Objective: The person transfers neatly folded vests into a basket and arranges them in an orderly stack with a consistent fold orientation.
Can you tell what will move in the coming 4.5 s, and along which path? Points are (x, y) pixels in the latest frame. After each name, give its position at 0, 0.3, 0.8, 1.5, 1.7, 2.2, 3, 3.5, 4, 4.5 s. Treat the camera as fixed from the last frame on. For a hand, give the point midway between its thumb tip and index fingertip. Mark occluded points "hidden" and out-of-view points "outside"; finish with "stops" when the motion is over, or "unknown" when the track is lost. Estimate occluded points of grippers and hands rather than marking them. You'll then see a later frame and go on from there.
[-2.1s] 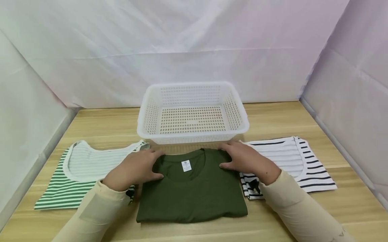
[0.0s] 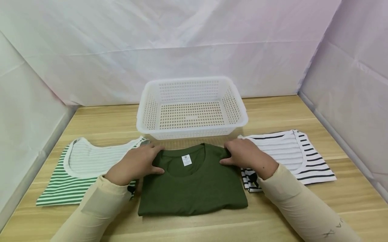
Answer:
left hand: (163, 161) (163, 161) (163, 161) (161, 168) (162, 167) (169, 152) (176, 160) (161, 169) (167, 169) (163, 165)
right hand: (226, 161) (226, 162) (225, 162) (221, 166) (221, 166) (219, 161) (212, 167) (217, 166) (220, 168) (222, 163)

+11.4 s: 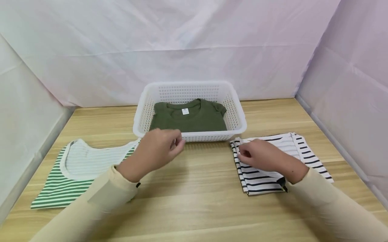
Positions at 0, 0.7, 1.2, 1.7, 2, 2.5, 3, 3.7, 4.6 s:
black-and-white striped folded vest: (284, 152) (274, 160) (250, 164) (235, 169) (233, 171) (225, 174) (218, 176) (211, 177) (209, 178)
left hand: (179, 143) (186, 171) (184, 172) (179, 171) (178, 172) (176, 172) (172, 173) (165, 172) (163, 173)
right hand: (244, 158) (237, 176) (214, 187) (196, 196) (194, 202) (185, 206) (179, 213) (173, 221) (221, 167)

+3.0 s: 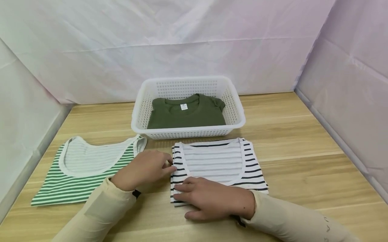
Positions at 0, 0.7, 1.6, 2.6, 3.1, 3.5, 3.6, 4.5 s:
black-and-white striped folded vest: (217, 171) (210, 173) stops
left hand: (171, 169) (164, 169) (162, 169) (164, 169) (167, 168) (171, 166) (171, 166) (175, 153)
right hand: (178, 208) (172, 216) (220, 162) (234, 144) (232, 146) (230, 146) stops

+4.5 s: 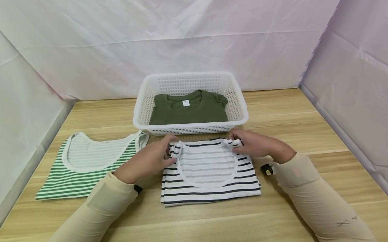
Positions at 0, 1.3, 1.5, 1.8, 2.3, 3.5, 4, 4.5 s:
black-and-white striped folded vest: (209, 171) (207, 175) (207, 176) (207, 176) (207, 180) (208, 180) (205, 176) (199, 155)
left hand: (177, 150) (169, 165) (166, 170) (166, 174) (166, 177) (168, 178) (168, 172) (167, 147)
right hand: (232, 146) (229, 151) (227, 147) (228, 157) (235, 170) (233, 168) (226, 161) (228, 141)

